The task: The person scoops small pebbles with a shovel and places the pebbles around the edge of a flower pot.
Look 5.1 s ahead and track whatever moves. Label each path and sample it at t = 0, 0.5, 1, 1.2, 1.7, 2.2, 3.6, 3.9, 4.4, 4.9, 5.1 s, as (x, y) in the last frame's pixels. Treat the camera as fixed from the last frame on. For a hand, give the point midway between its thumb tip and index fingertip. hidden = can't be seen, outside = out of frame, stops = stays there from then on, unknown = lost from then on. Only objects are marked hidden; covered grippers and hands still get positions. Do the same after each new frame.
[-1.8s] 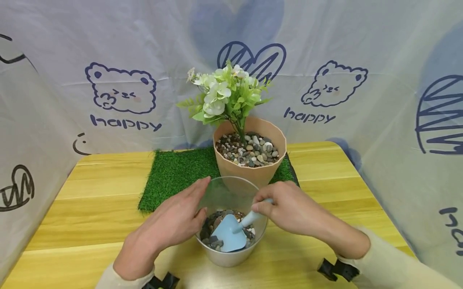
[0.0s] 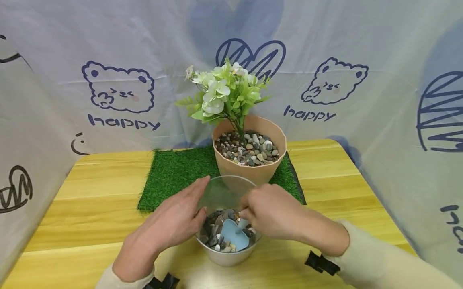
light blue shovel: (236, 233) (234, 236) (229, 233) (227, 225) (235, 224) (240, 222) (303, 138) (305, 136) (307, 134) (303, 136) (299, 136)
scoop of small pebbles: hidden hidden (219, 245) (215, 239) (212, 237) (217, 231) (279, 138) (284, 137) (286, 138) hidden hidden
right hand: (240, 214) (241, 216) (241, 209) (244, 202) (261, 198) (270, 195) (328, 127) (328, 126) (329, 123) (324, 124) (318, 125)

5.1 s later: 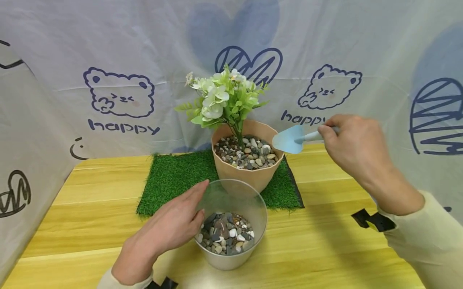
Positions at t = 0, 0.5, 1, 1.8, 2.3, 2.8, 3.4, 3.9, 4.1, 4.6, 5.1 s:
light blue shovel: (296, 140) (249, 176) (233, 207) (223, 205) (222, 204) (219, 212) (227, 209) (228, 211) (227, 215) (227, 213) (224, 220)
right hand: (314, 129) (275, 164) (244, 198) (231, 206) (233, 202) (235, 206) (242, 205) (244, 206) (243, 206) (239, 205) (237, 209)

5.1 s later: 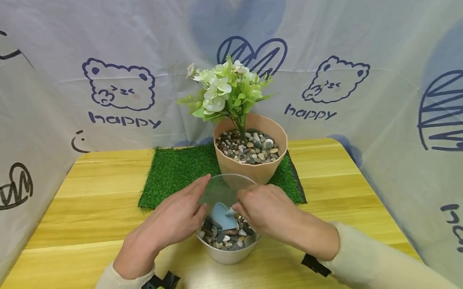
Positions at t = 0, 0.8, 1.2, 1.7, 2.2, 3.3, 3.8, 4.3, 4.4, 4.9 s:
light blue shovel: (226, 215) (226, 225) (228, 225) (227, 227) (230, 224) (241, 221) (249, 216) (288, 152) (294, 144) (294, 140)
scoop of small pebbles: hidden hidden (216, 234) (213, 236) (214, 234) (219, 230) (226, 222) (262, 151) (268, 144) (271, 147)
right hand: (239, 205) (237, 213) (240, 207) (242, 210) (250, 204) (274, 198) (283, 191) (321, 141) (325, 134) (322, 127)

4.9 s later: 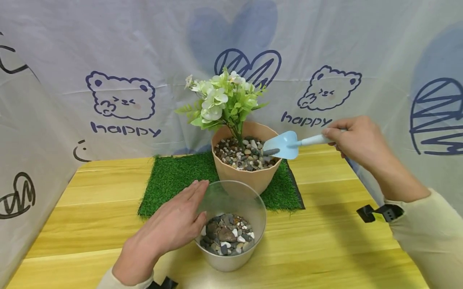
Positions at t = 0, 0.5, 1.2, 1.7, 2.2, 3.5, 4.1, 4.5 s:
light blue shovel: (289, 145) (290, 140) (233, 212) (229, 218) (220, 221) (229, 236) (231, 231) (234, 230)
right hand: (316, 133) (315, 129) (247, 202) (241, 212) (230, 215) (241, 218) (252, 207) (259, 204)

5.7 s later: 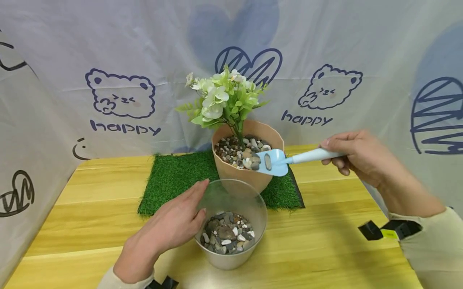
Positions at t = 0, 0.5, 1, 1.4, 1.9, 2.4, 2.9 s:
light blue shovel: (279, 162) (296, 148) (298, 144) (299, 139) (290, 141) (317, 148) hidden
scoop of small pebbles: (255, 161) (275, 149) (273, 148) hidden hidden hidden hidden
right hand: (313, 147) (321, 136) (321, 132) (322, 128) (316, 134) (351, 155) unknown

